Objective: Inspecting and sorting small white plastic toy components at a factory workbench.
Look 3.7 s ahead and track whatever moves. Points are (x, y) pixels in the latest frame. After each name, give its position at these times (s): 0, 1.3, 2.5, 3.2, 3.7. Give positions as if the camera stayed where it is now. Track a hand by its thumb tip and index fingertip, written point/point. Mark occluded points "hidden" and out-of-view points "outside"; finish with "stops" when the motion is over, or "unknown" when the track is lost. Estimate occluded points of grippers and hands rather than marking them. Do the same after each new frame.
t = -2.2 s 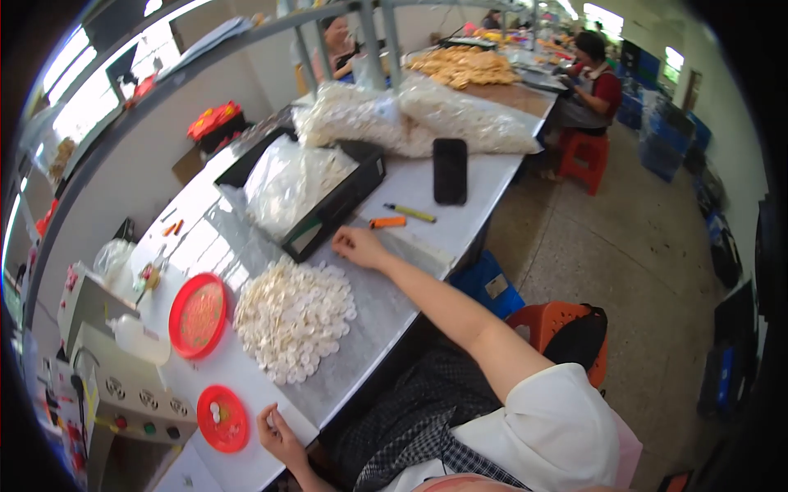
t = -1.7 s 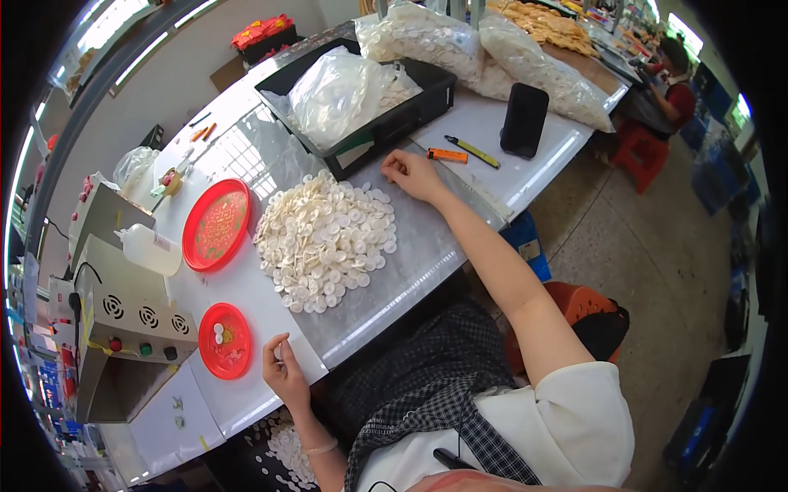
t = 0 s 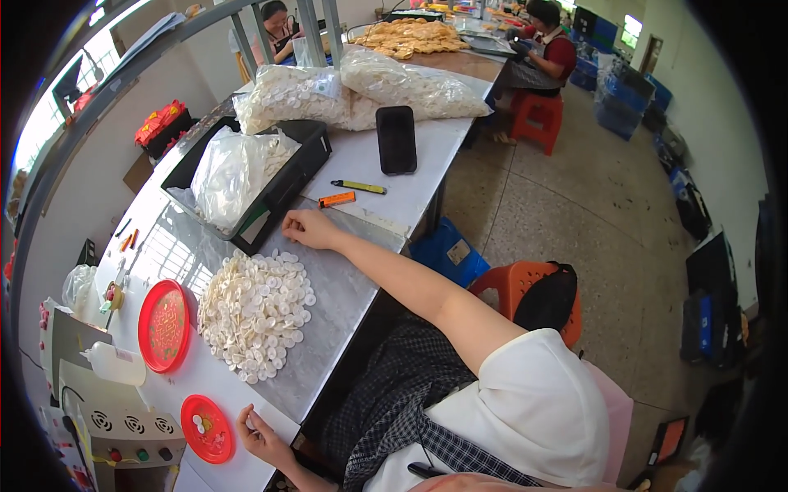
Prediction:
right hand: (286, 234)/(288, 232) (252, 73)/(261, 68) (307, 243)/(313, 240) (307, 245)/(311, 242) (306, 251)/(311, 247)

